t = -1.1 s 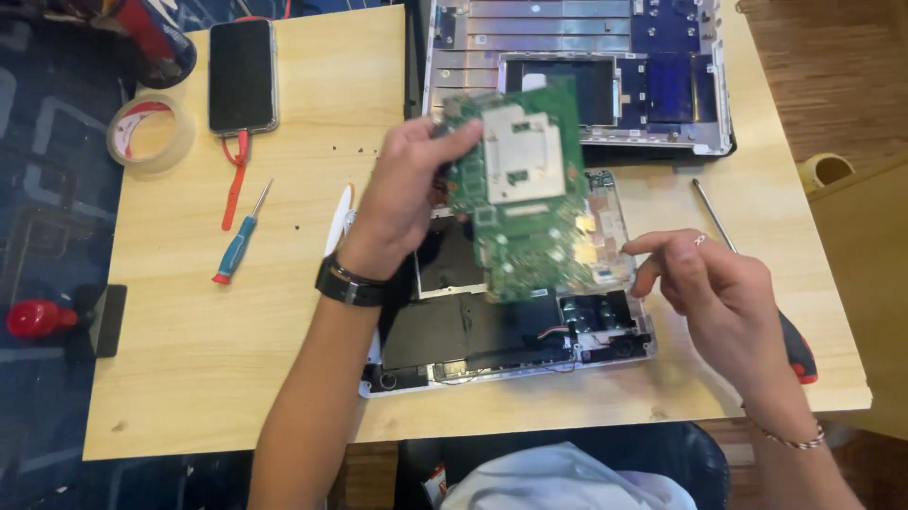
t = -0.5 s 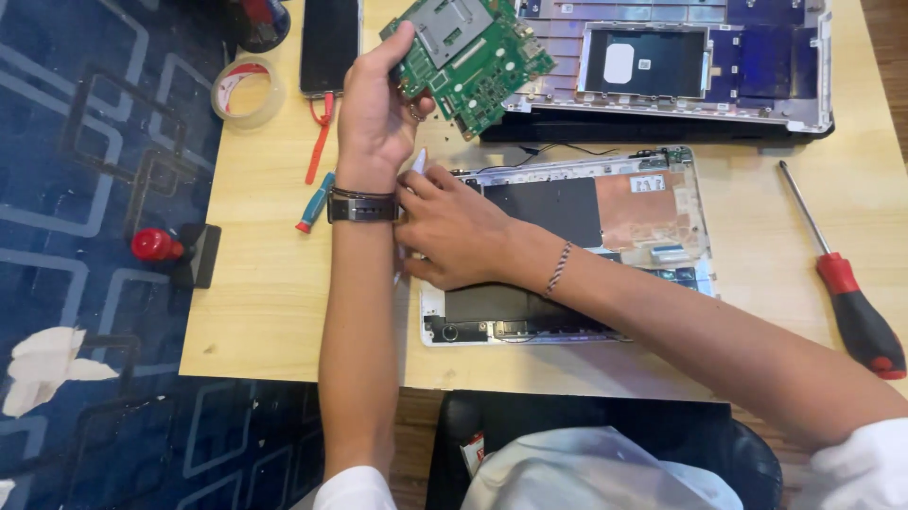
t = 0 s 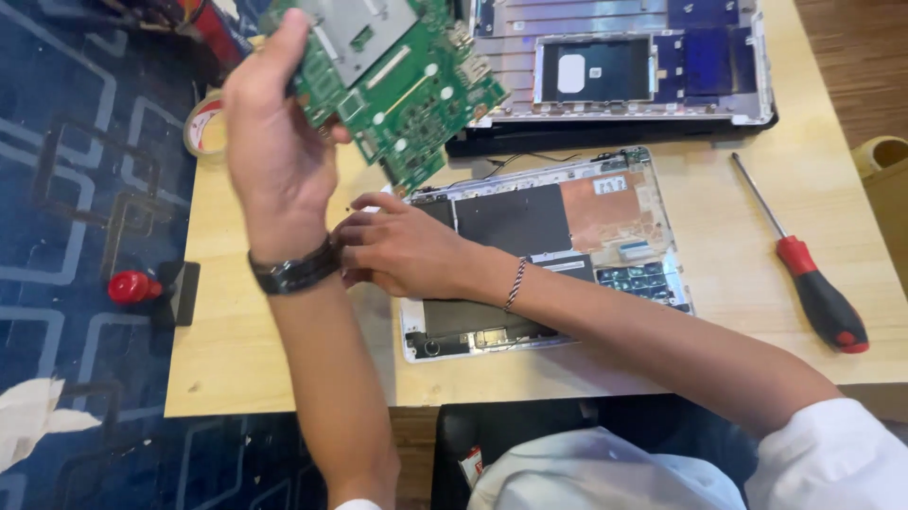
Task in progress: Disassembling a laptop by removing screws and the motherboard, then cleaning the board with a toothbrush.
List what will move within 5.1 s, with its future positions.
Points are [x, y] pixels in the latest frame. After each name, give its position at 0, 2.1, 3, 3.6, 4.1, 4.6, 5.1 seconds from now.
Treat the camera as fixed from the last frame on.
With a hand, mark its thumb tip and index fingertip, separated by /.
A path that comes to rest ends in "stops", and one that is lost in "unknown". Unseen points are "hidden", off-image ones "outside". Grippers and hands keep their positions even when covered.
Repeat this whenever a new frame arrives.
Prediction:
green laptop motherboard with copper plate: [386, 74] [576, 151] [570, 171] [560, 165] [555, 159] [556, 165] [554, 170]
white and orange toothbrush: hidden hidden [713, 92] [737, 143] [758, 109] [705, 149] [769, 117]
left hand: [298, 19]/[329, 40] [523, 158]/[518, 129] [545, 168]/[553, 139] [537, 162]/[545, 156] stops

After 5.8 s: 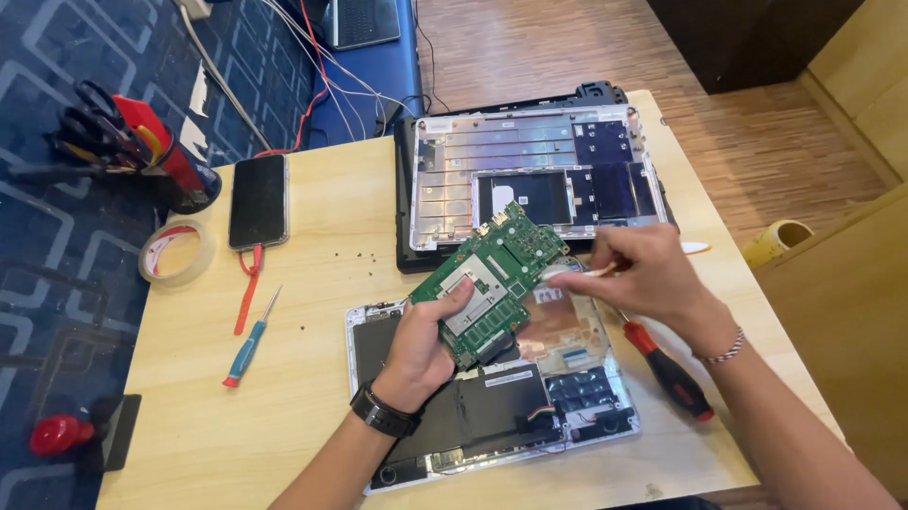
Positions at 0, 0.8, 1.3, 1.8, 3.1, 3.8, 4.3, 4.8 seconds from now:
white and orange toothbrush: [624, 264] [641, 243] [621, 251] [624, 259] [642, 234] [611, 262] stops
right hand: [558, 276]/[602, 272] [565, 261]/[609, 261] [553, 269]/[596, 267] [561, 262]/[603, 265] [566, 244]/[609, 251] [542, 273]/[589, 271] [546, 270]/[592, 266] [563, 267]/[603, 275]

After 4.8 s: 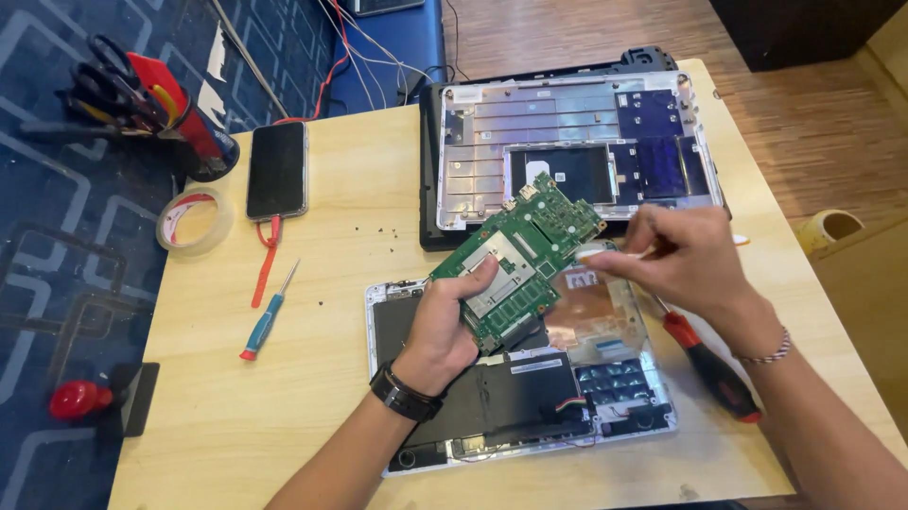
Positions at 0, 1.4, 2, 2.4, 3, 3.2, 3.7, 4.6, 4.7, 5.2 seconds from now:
green laptop motherboard with copper plate: [516, 261] [525, 261] [520, 258] [522, 250] [527, 264] [532, 272] [516, 267] [508, 259] [494, 249] [504, 269]
white and orange toothbrush: [658, 248] [665, 291] [665, 283] [672, 269] [668, 274] [660, 280] [651, 287] [639, 287] [659, 266] [640, 278]
left hand: [498, 262]/[509, 255] [506, 271]/[476, 236] [505, 271]/[469, 240] [509, 281]/[497, 251] [511, 295]/[499, 264] [512, 294]/[500, 265] [502, 282]/[495, 256] [494, 272]/[484, 249] [486, 265]/[470, 243] [504, 282]/[495, 247]
right hand: [602, 252]/[646, 262] [596, 336]/[642, 320] [587, 326]/[631, 314] [588, 316]/[635, 300] [575, 317]/[613, 306] [567, 326]/[600, 317] [559, 330]/[599, 317] [556, 330]/[597, 318] [572, 298]/[608, 290] [563, 295]/[587, 239]

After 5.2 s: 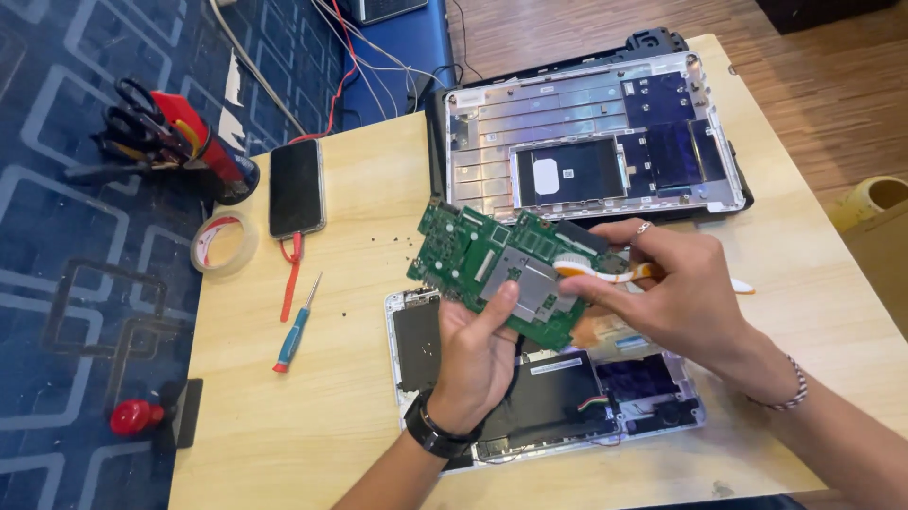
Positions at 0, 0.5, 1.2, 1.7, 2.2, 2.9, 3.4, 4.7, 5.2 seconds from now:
green laptop motherboard with copper plate: [511, 272] [598, 311] [599, 286] [600, 293] [592, 291] [596, 295] [587, 288] [587, 250] [572, 256]
white and orange toothbrush: [650, 273] [713, 234] [744, 221] [726, 226] [723, 234] [705, 229] [722, 227] [716, 259] [730, 250]
left hand: [511, 286]/[501, 251] [424, 311]/[572, 259] [561, 320]/[559, 259] [562, 322]/[560, 263] [560, 320]/[560, 261] [559, 319]/[560, 261] [556, 313]/[555, 256] [570, 318]/[581, 312] [554, 314]/[564, 304]
right hand: [572, 294]/[594, 237] [640, 261]/[645, 220] [626, 248]/[721, 188] [615, 258]/[707, 194] [621, 263]/[714, 191] [614, 261]/[709, 179] [627, 246]/[724, 172] [687, 304]/[776, 211] [677, 293]/[774, 208]

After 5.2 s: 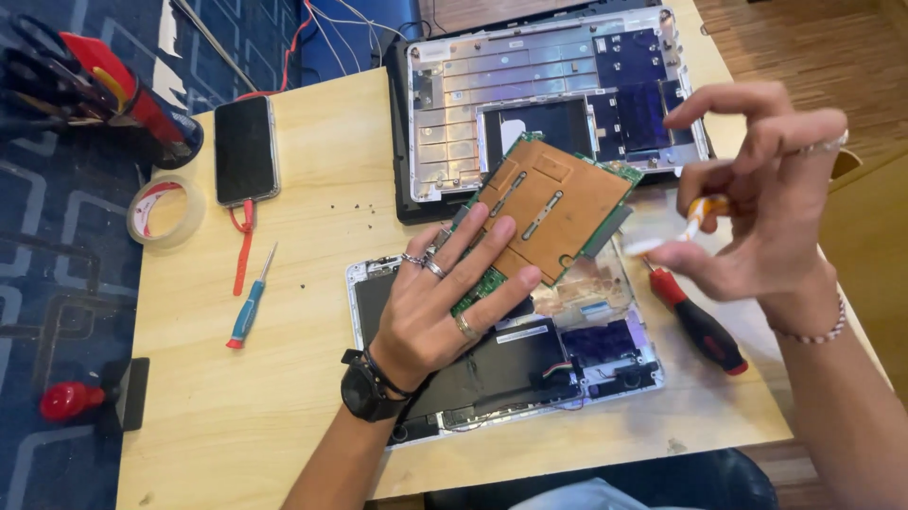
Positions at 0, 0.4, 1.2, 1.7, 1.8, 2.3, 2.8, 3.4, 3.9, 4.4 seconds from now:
green laptop motherboard with copper plate: [539, 220] [544, 226] [528, 223] [536, 227] [521, 219] [533, 220] [524, 213] [552, 238] [558, 286] [469, 204]
white and orange toothbrush: [701, 210] [672, 221] [688, 194] [656, 224] [669, 198] [669, 217] [685, 176] [680, 253] [671, 235] [661, 202]
left hand: [521, 280]/[530, 270] [517, 285]/[528, 272] [518, 274]/[525, 270] [517, 283]/[525, 271] [506, 280]/[519, 264] [474, 279]/[515, 261] [454, 271]/[505, 252] [478, 287]/[422, 192] [514, 294]/[542, 246] [458, 243]/[438, 184]
right hand: [645, 256]/[747, 165] [627, 261]/[714, 173] [637, 230]/[714, 156] [620, 260]/[691, 187] [621, 231]/[687, 168] [638, 236]/[700, 168] [634, 179]/[688, 140] [628, 205]/[629, 212] [599, 214]/[633, 197] [648, 207]/[658, 172]

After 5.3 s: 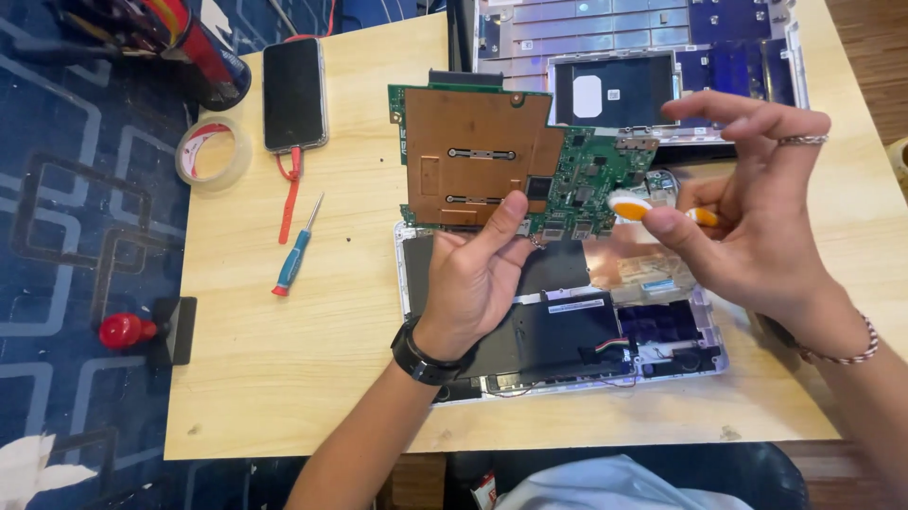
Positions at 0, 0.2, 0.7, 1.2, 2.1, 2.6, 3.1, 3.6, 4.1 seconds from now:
green laptop motherboard with copper plate: [508, 159] [517, 166] [514, 174] [523, 179] [513, 180] [485, 160] [501, 166] [511, 171] [526, 175]
white and orange toothbrush: [702, 217] [664, 235] [662, 231] [666, 234] [659, 239] [667, 288] [678, 288] [722, 270] [684, 274]
large red and black screwdriver: [773, 329] [773, 329] [773, 329] [773, 329] [773, 329] [773, 329] [773, 329] [779, 262] [771, 235]
left hand: [514, 212]/[503, 246] [521, 218]/[502, 267] [521, 224]/[504, 250] [523, 222]/[514, 193] [515, 223]/[500, 207] [493, 196]/[470, 156] [511, 212]/[483, 166] [524, 218]/[507, 191] [534, 220]/[522, 181]
right hand: [651, 210]/[734, 153] [625, 230]/[670, 148] [615, 226]/[639, 149] [614, 226]/[629, 150] [610, 240]/[618, 165] [562, 287]/[564, 271] [601, 267]/[579, 256] [614, 275]/[619, 254] [589, 267]/[593, 263]

